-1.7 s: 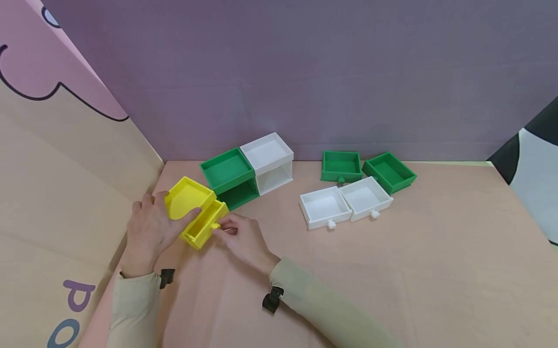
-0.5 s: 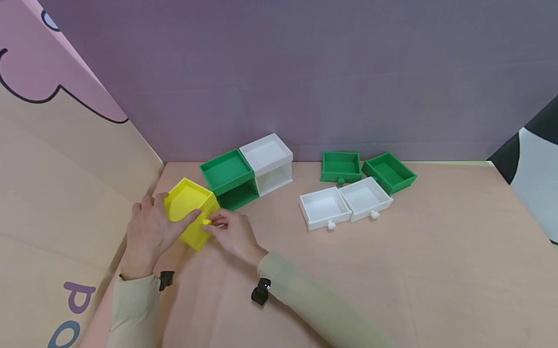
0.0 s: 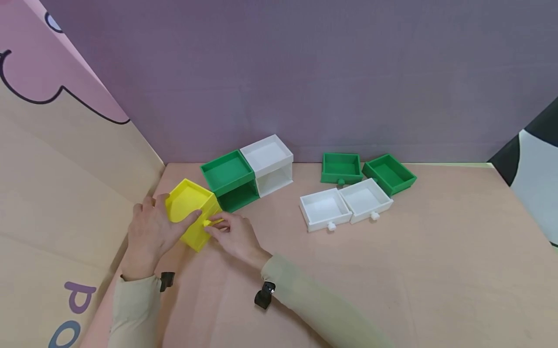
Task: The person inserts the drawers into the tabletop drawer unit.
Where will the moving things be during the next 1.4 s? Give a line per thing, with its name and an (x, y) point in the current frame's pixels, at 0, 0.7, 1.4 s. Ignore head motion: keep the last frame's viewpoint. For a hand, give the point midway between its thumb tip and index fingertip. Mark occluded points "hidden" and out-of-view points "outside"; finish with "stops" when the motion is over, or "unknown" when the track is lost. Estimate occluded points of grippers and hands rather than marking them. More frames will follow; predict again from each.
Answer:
left hand: (196, 204) (198, 204) (216, 188)
right hand: (220, 224) (237, 226) (269, 221)

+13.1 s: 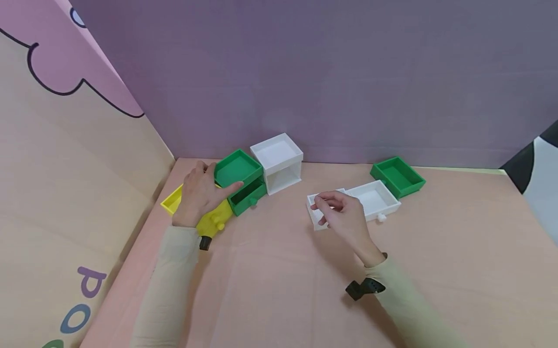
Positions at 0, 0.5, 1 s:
right hand: (324, 199) (359, 196) (394, 187)

